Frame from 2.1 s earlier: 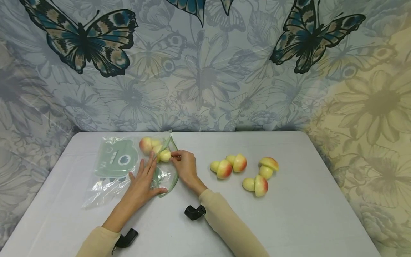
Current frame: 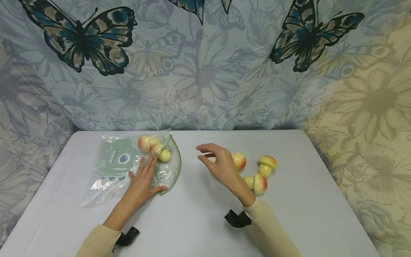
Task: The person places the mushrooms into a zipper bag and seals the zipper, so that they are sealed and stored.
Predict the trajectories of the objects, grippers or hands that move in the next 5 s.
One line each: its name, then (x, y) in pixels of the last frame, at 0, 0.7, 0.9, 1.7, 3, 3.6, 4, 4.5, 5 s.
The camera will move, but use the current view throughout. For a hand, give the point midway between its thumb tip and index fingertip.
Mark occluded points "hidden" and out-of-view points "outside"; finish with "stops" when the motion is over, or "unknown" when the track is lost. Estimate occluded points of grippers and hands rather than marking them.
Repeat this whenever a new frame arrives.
yellow mushroom with red-tipped cap: (257, 183) (257, 183) (257, 183) (255, 183) (253, 179) (239, 172) (222, 169) (208, 165) (193, 162)
right hand: (202, 154) (235, 163) (247, 166) (264, 179) (262, 181) (248, 173) (230, 171) (217, 167) (201, 165)

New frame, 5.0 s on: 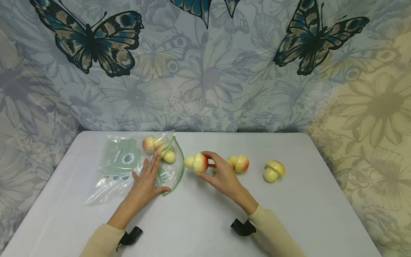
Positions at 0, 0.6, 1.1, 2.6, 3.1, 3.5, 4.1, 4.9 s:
yellow mushroom with red-tipped cap: (197, 163) (191, 162) (184, 159) (176, 152) (175, 151) (173, 150) stops
right hand: (204, 166) (198, 164) (190, 160) (185, 153) (186, 152) (184, 152) (184, 151) (190, 150)

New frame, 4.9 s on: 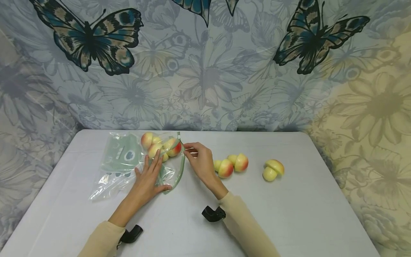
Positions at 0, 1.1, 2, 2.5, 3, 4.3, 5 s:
yellow mushroom with red-tipped cap: (273, 170) (273, 170) (273, 170) (272, 169) (272, 173) (272, 150) (252, 143)
right hand: (189, 149) (244, 141) (279, 156) (281, 162) (282, 167) (285, 146) (264, 140)

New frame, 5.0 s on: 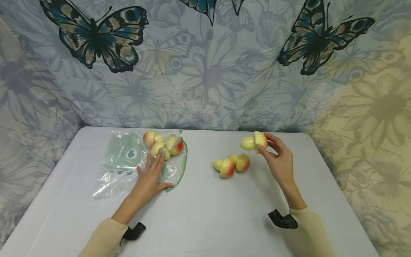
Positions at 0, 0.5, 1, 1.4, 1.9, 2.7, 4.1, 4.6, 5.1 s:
yellow mushroom with red-tipped cap: (256, 143) (232, 136) (209, 142) (196, 145) (192, 146) (186, 151) (180, 152) stops
right hand: (266, 140) (243, 135) (217, 139) (203, 143) (199, 144) (193, 149) (191, 150) stops

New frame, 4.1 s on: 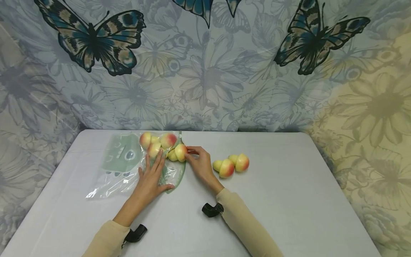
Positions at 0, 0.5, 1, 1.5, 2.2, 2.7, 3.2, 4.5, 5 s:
yellow mushroom with red-tipped cap: (179, 153) (177, 153) (176, 152) (172, 152) (169, 154) (167, 156) stops
right hand: (190, 151) (189, 151) (188, 151) (185, 152) (181, 154) (179, 156) (177, 158) (206, 143) (234, 142)

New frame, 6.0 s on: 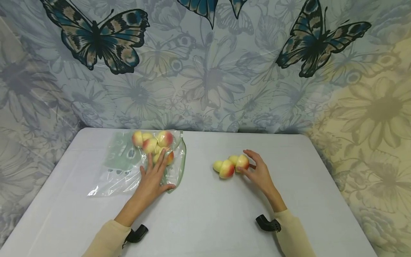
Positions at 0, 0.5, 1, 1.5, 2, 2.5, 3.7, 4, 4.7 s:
yellow mushroom with red-tipped cap: (240, 163) (240, 162) (244, 153) (235, 148) (228, 145) (213, 146) (184, 154) (184, 154) (181, 150)
right hand: (246, 160) (247, 162) (252, 153) (244, 148) (237, 145) (221, 146) (191, 154) (191, 154) (188, 150)

